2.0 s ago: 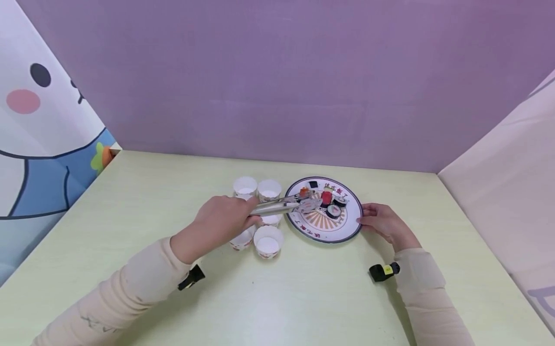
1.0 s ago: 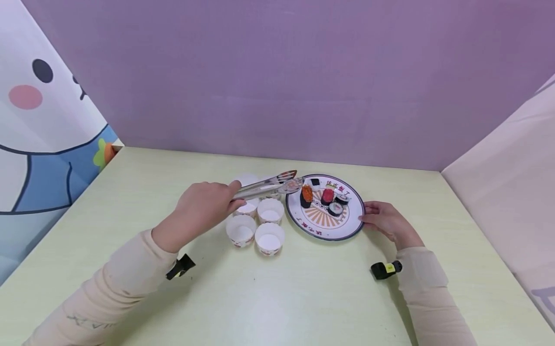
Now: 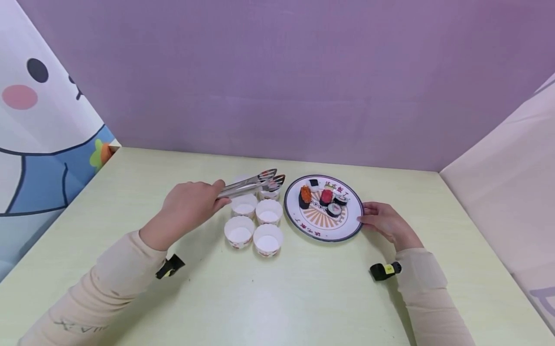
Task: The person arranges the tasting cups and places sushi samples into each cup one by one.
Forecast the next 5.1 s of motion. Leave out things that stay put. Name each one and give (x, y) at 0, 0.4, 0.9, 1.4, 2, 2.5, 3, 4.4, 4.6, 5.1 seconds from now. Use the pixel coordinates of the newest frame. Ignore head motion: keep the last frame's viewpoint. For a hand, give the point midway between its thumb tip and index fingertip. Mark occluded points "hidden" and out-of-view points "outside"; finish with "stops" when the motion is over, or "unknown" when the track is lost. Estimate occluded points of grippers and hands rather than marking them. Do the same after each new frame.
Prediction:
metal tongs: (245, 186) (245, 188) (246, 189) (247, 189) (245, 189) (251, 188) (270, 198) (276, 203) stops
left hand: (219, 200) (219, 203) (221, 203) (220, 204) (220, 204) (225, 204) (248, 212) (259, 213) (259, 215) (262, 215)

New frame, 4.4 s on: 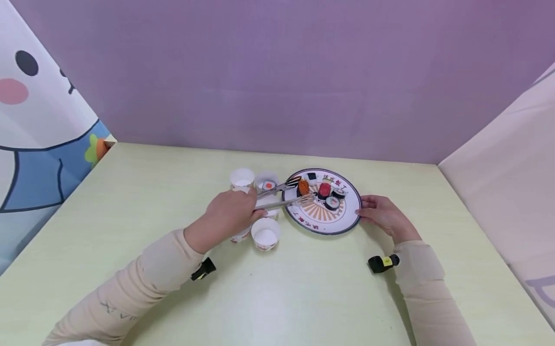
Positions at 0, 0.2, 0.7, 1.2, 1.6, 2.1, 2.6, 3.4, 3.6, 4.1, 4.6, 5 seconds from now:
metal tongs: (273, 197) (274, 197) (277, 197) (277, 197) (277, 196) (276, 196) (272, 192) (250, 181) (243, 180) (228, 179) (215, 178) (214, 180)
orange roe gunkan sushi: (303, 189) (303, 189) (303, 189) (304, 189) (304, 189) (304, 188) (301, 183) (281, 171) (275, 170) (260, 167) (247, 167) (245, 169)
left hand: (256, 207) (257, 208) (260, 209) (261, 206) (262, 205) (259, 204) (252, 203) (225, 198) (218, 198) (204, 197) (191, 197) (190, 199)

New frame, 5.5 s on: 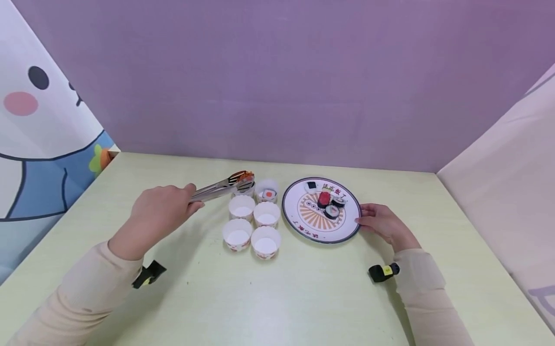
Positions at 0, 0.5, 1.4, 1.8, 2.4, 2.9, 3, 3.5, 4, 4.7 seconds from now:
metal tongs: (216, 189) (215, 189) (216, 187) (216, 182) (234, 184) (249, 187) (256, 188) (271, 191) (281, 189) (287, 189)
left hand: (192, 207) (191, 205) (194, 203) (194, 199) (212, 198) (229, 200) (235, 198) (251, 199) (262, 196) (267, 199)

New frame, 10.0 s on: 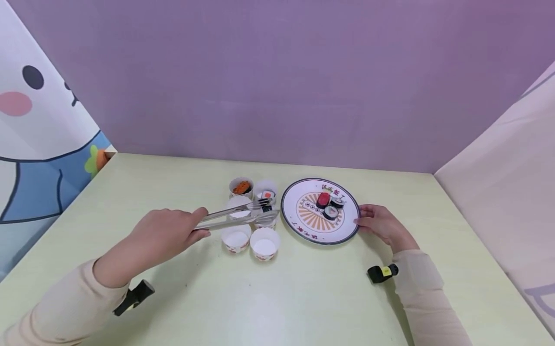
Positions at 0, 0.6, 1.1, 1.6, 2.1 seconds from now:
metal tongs: (232, 216) (231, 216) (230, 215) (233, 211) (254, 202)
left hand: (201, 231) (202, 231) (204, 231) (206, 227) (227, 217)

